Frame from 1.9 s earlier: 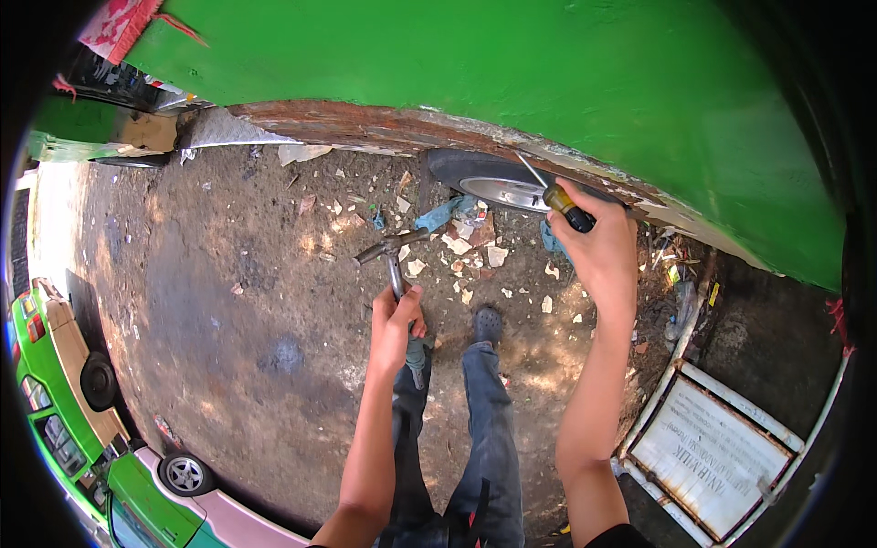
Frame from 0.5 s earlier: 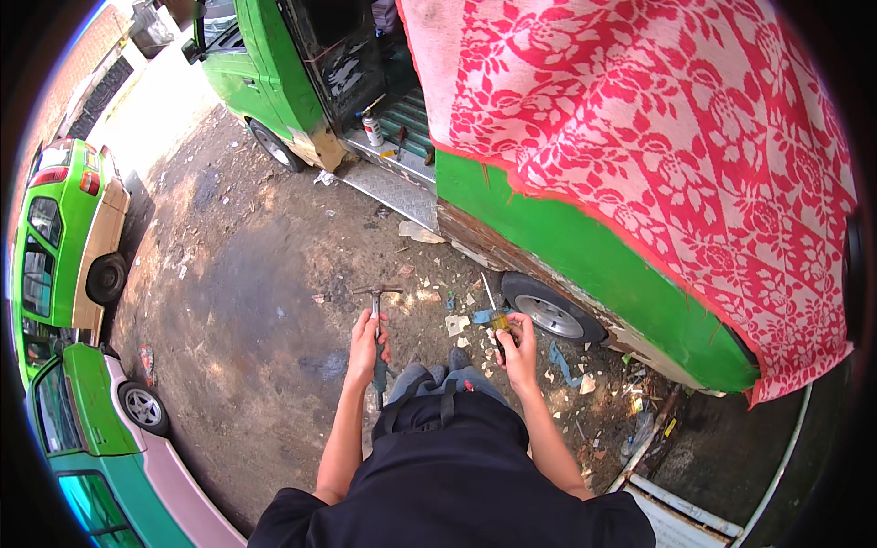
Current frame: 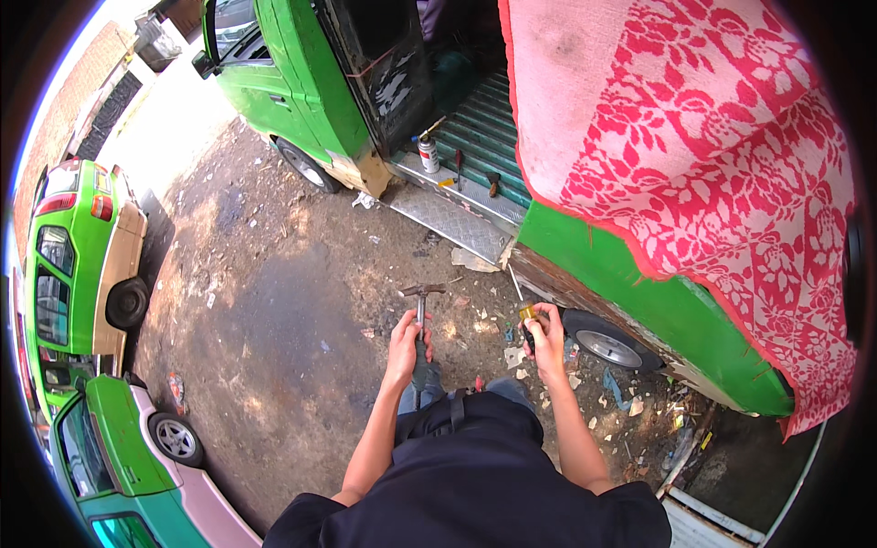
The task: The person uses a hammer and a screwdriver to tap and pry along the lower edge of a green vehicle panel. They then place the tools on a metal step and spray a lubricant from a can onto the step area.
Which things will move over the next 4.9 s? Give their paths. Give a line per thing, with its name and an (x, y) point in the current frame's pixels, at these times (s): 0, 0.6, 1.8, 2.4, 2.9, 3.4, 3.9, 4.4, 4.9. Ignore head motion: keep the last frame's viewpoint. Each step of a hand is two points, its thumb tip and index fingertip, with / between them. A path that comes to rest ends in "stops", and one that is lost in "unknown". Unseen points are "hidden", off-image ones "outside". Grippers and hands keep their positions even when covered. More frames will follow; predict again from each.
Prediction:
metal hammer with grey-blue grip: (421, 322) (395, 213) (464, 171) (482, 171) stops
screwdriver with yellow and black handle: (526, 312) (463, 231) (491, 188) (493, 183) (489, 175) stops
gas can with torch nozzle: (429, 155) (429, 155) (429, 155) (429, 155) (429, 155) (429, 155) (429, 155) (416, 147) (392, 129)
yellow lighter: (447, 181) (447, 181) (447, 181) (447, 181) (447, 181) (447, 181) (451, 185) (441, 167) (402, 119)
left hand: (418, 323)/(429, 316) (398, 224)/(403, 204) (461, 183)/(468, 172) (479, 181)/(483, 174) (458, 180)/(465, 175) (424, 187)/(429, 186) (431, 175)/(426, 150) (422, 160)/(416, 145) (401, 148)/(401, 115)
right hand: (528, 320)/(534, 311) (467, 238)/(472, 236) (481, 194)/(493, 196) (481, 191)/(493, 191) (482, 186)/(491, 184) (454, 195)/(461, 195) (450, 191)/(463, 192) (446, 172)/(453, 172) (406, 124)/(410, 131)

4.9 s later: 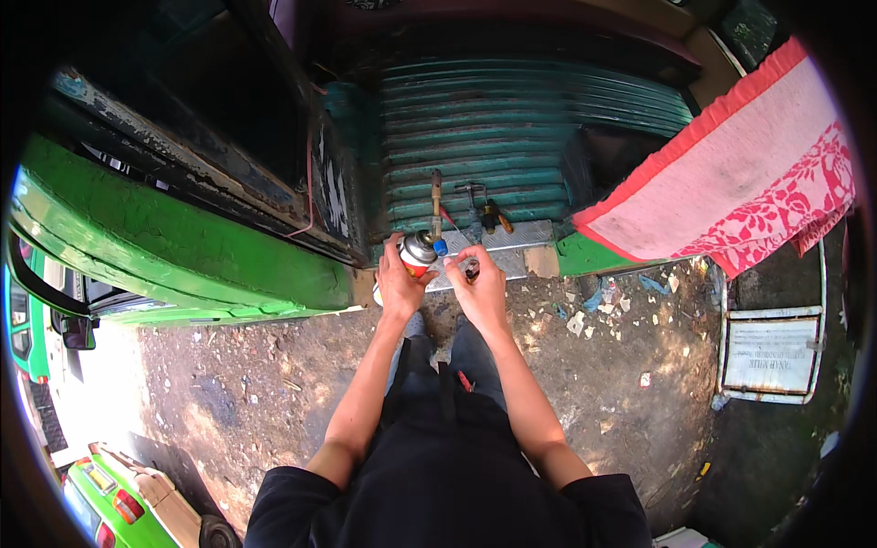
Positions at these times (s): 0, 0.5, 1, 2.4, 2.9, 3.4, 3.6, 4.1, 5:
gas can with torch nozzle: (408, 260) (415, 275) (423, 261) (421, 261) (413, 272) (410, 280) (411, 281) (409, 287) (403, 275)
yellow lighter: (469, 270) hidden hidden hidden (509, 217) (497, 210) (495, 205) (493, 210) (488, 202)
left hand: (434, 273)/(400, 233) (436, 282)/(410, 253) (446, 270)/(415, 240) (441, 272)/(417, 235) (430, 293)/(412, 251) (424, 302)/(409, 258) (423, 302)/(409, 257) (423, 308)/(411, 262) (413, 296)/(407, 249)
right hand: (451, 259)/(461, 263) (458, 248)/(474, 249) (465, 233)/(480, 237) (469, 235)/(484, 234) (503, 213)/(496, 223) (480, 212)/(492, 228) (480, 208)/(486, 220) (489, 195)/(490, 216) (495, 189)/(485, 209)

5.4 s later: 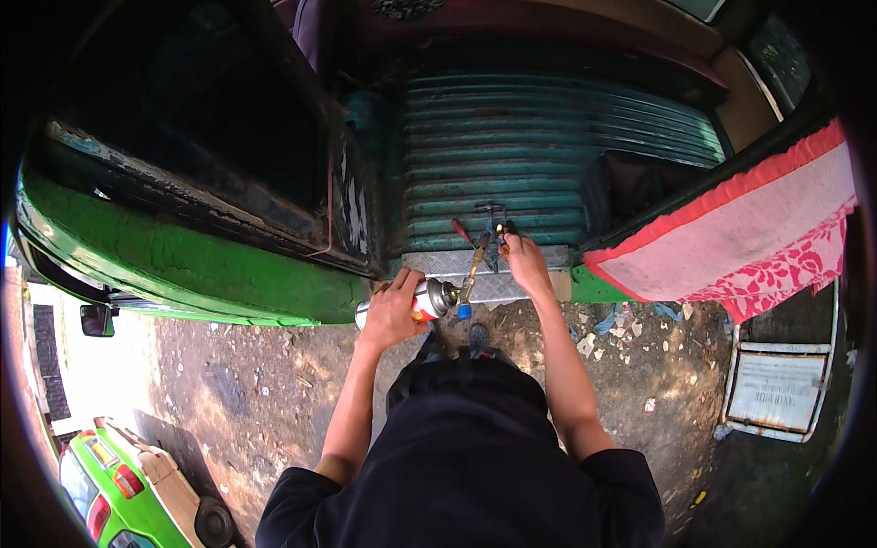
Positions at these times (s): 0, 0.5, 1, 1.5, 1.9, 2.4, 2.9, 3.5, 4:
gas can with torch nozzle: (415, 303) (419, 295) (432, 299) stops
yellow lighter: (503, 241) (511, 278) (495, 294) (500, 293) (492, 302) (499, 292) (492, 301) (496, 293) (502, 290)
left hand: (423, 325)/(421, 281) (433, 316)/(420, 273) (446, 317)/(431, 276) stops
right hand: (508, 236)/(505, 246) (491, 266)/(500, 274) (475, 285)/(488, 289) (483, 282)/(484, 299) (487, 276)/(483, 297) (481, 279)/(489, 296) (488, 276)/(486, 297) (479, 282)/(488, 289) (486, 279)/(485, 299)

